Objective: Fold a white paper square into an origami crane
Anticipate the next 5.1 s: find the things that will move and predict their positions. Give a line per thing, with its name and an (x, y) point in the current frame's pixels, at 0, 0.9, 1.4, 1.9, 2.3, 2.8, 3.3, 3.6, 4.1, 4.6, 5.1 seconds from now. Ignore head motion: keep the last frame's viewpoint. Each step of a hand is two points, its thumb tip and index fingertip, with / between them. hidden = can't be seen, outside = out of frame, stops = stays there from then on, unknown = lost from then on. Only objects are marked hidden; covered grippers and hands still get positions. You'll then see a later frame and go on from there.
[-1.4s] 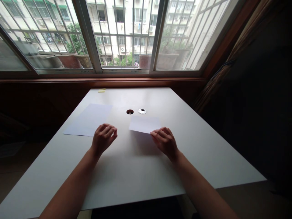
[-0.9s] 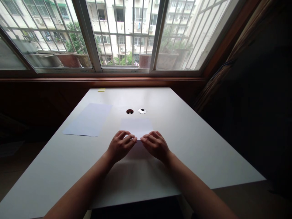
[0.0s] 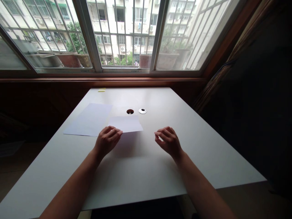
creased white paper sheet: (125, 125) (130, 130) (141, 126) (137, 129) (134, 130) (132, 130) (130, 128) (130, 129) (136, 128) (142, 125) (134, 128)
left hand: (121, 135)/(124, 134) (134, 143)/(138, 142) (119, 133)/(122, 133) (130, 141)/(134, 137) (134, 143)/(136, 142) (133, 142)/(135, 143) (129, 140)/(132, 140) (131, 141)/(133, 140) (128, 139)/(131, 138) (116, 131)/(118, 131) (120, 132)/(120, 129)
right hand: (157, 136)/(154, 136) (142, 143)/(139, 141) (153, 137)/(150, 135) (148, 140)/(144, 138) (143, 143)/(139, 142) (143, 143)/(142, 143) (155, 137)/(153, 137) (148, 140)/(145, 137) (150, 139)/(146, 137) (156, 135)/(153, 132) (152, 137)/(150, 136)

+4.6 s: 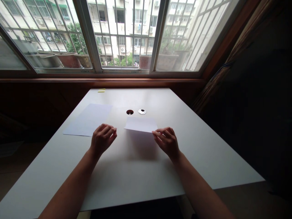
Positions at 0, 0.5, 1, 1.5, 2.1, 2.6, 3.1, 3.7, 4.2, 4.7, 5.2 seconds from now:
creased white paper sheet: (141, 125) (133, 129) (134, 135) (134, 137) (133, 136) (134, 145) (131, 153) stops
left hand: (115, 132)/(117, 131) (119, 132)/(119, 130) (121, 135)/(121, 135) (121, 136)/(122, 137) (121, 139)/(122, 139) (121, 158)/(123, 154) (133, 134)/(135, 129) (134, 133)/(138, 128) stops
right hand: (155, 136)/(152, 133) (151, 138)/(149, 136) (146, 142)/(142, 139) (145, 141)/(142, 133) (161, 127)/(159, 133) (158, 131)/(158, 124) (149, 129)/(148, 122) (148, 126)/(145, 123) stops

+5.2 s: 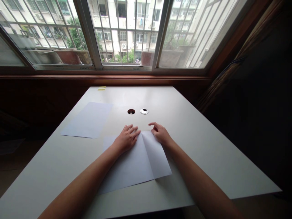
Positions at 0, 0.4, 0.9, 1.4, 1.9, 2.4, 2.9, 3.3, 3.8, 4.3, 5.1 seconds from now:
creased white paper sheet: (134, 161) (134, 160) (132, 153) (131, 152) stops
right hand: (153, 130)/(149, 126) (154, 129)/(152, 124) (154, 128)/(152, 123) (155, 129)/(151, 124) (155, 130)/(151, 125) (155, 131)/(152, 125) (154, 130)/(153, 123) (155, 131)/(153, 125) (155, 132)/(155, 126) (154, 131)/(155, 127) (156, 133)/(156, 128)

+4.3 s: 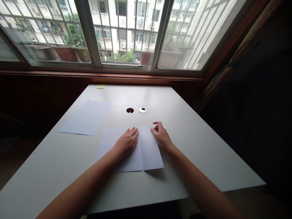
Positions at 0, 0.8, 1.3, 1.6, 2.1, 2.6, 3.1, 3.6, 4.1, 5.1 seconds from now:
creased white paper sheet: (130, 148) (129, 148) (130, 147) (130, 147) (130, 147) (130, 145) (129, 144) (129, 143) (129, 143) (127, 141)

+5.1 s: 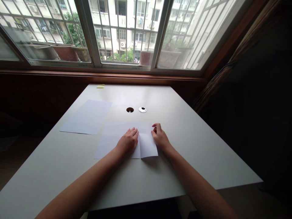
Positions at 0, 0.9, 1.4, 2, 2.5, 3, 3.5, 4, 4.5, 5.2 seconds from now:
left hand: (137, 138)/(140, 133) (137, 138)/(139, 135) (136, 142)/(138, 135) (136, 142)/(138, 135) (134, 144)/(139, 140) (134, 143)/(139, 140) (135, 143)/(138, 140) (135, 144)/(139, 141) stops

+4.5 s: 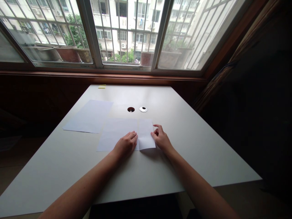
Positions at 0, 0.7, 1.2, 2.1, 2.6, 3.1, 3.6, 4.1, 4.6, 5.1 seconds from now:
left hand: (136, 140)/(140, 137) (137, 142)/(140, 140) (137, 142)/(140, 140) (136, 141)/(139, 140) (137, 141)/(140, 140) (136, 141)/(139, 140) (136, 142)/(139, 141) (137, 143)/(141, 142) (137, 143)/(140, 141) (138, 144)/(141, 144)

